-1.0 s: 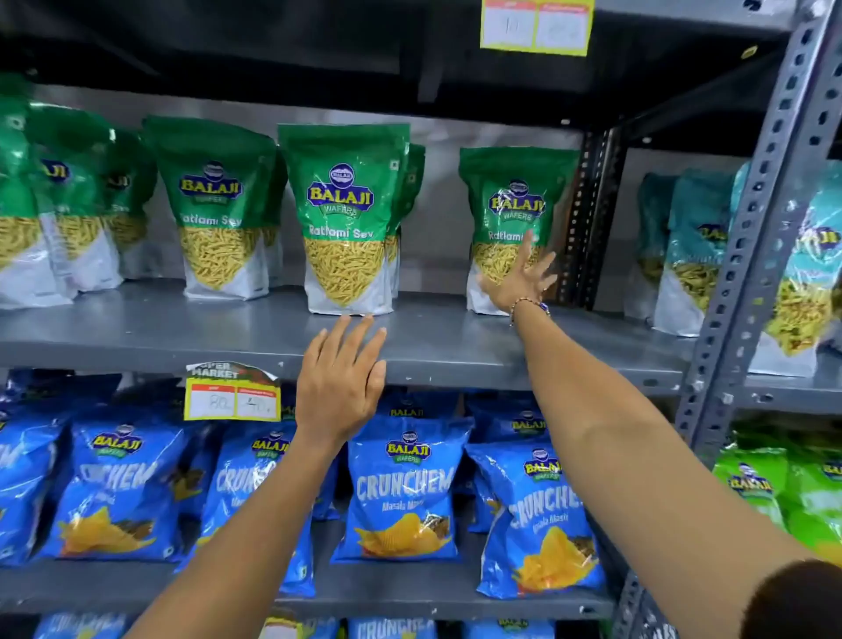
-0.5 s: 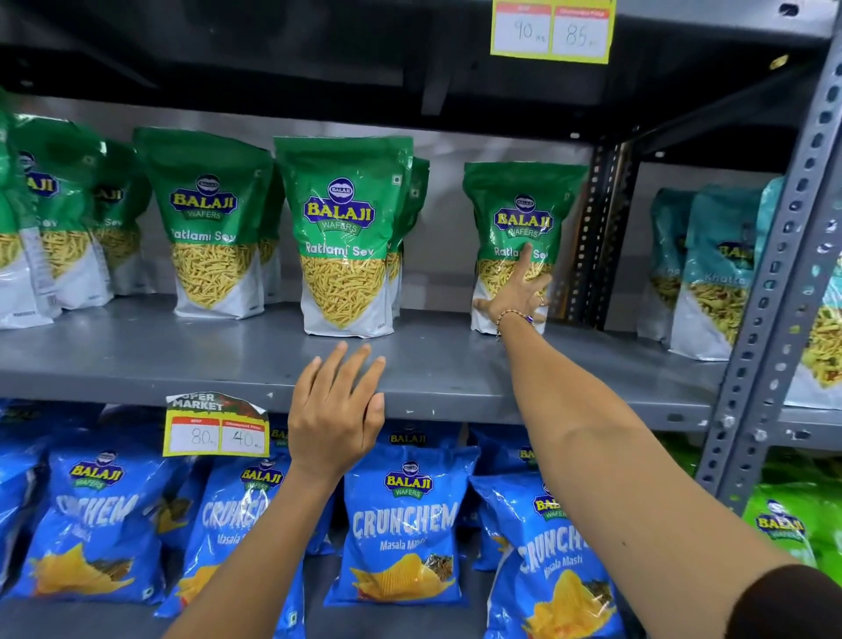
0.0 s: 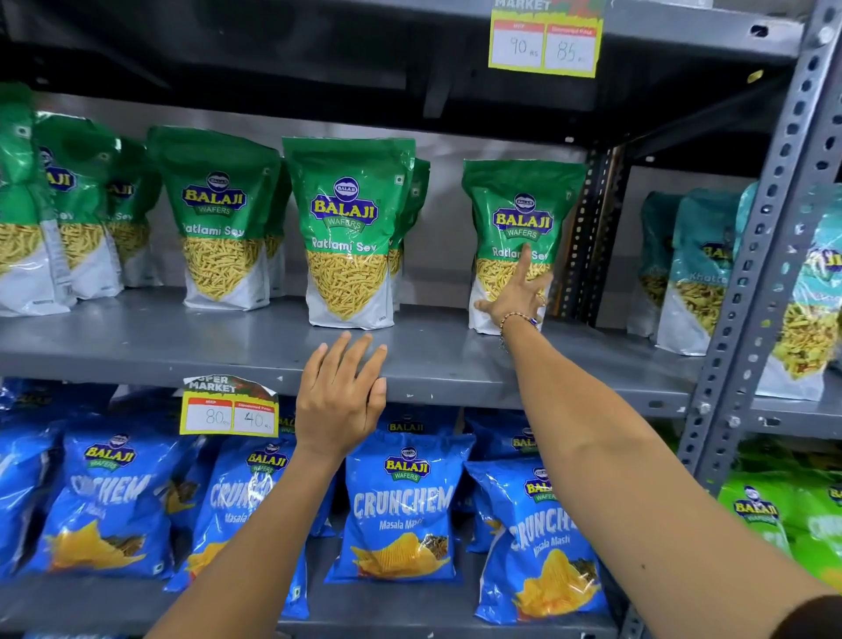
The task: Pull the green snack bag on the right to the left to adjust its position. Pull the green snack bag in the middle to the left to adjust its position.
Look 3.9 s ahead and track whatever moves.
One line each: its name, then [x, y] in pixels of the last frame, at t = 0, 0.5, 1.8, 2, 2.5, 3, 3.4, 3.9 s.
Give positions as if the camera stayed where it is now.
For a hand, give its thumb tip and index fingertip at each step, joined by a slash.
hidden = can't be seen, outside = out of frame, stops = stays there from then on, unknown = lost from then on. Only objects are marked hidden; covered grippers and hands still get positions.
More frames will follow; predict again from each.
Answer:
green Balaji Ratlami Sev bag: [518, 246] [532, 247] [550, 247] stops
left hand: [377, 367]/[373, 342] [377, 367]/[373, 342] [378, 372]/[371, 346] [361, 366]/[356, 335] [138, 354]/[143, 330] [131, 351]/[146, 326] stops
right hand: [480, 308]/[527, 247] [483, 317]/[541, 247] [493, 334]/[572, 250] [489, 285]/[565, 232] [318, 287]/[375, 250] [301, 306]/[366, 249] [311, 302]/[364, 246] [303, 314]/[355, 248]

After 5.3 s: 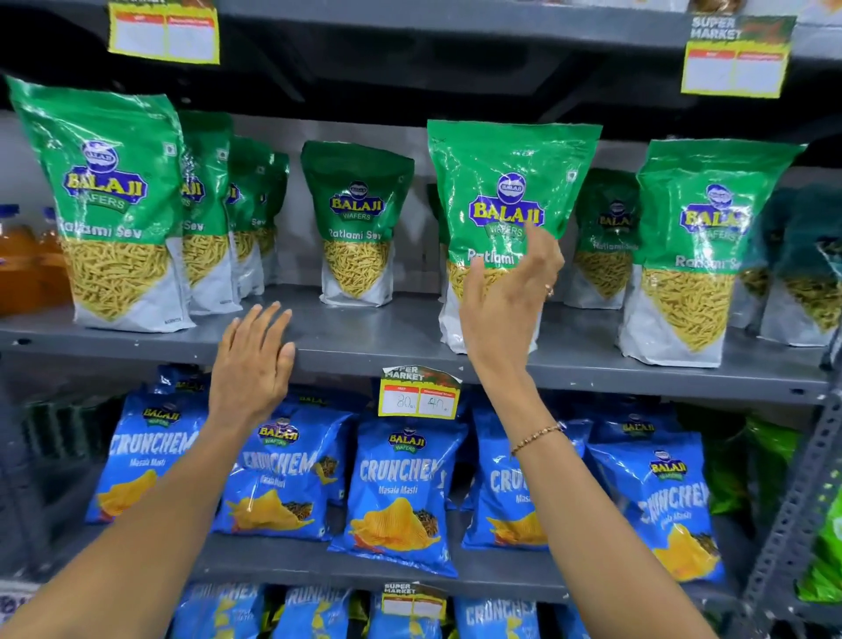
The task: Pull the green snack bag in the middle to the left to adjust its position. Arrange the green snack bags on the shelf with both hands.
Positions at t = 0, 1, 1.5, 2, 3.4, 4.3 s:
green Balaji Ratlami Sev bag: [357, 224] [355, 223] [355, 223] [350, 222] [313, 222] [299, 223]
left hand: [289, 340]/[283, 314] [217, 336]/[222, 310] [217, 335]/[223, 309] [218, 335]/[223, 310] [215, 338]/[223, 316] [219, 342]/[223, 318]
right hand: [479, 255]/[530, 226] [316, 278]/[358, 228] [330, 288]/[358, 226] [323, 289]/[355, 227] [276, 314]/[317, 232] [268, 312]/[300, 264]

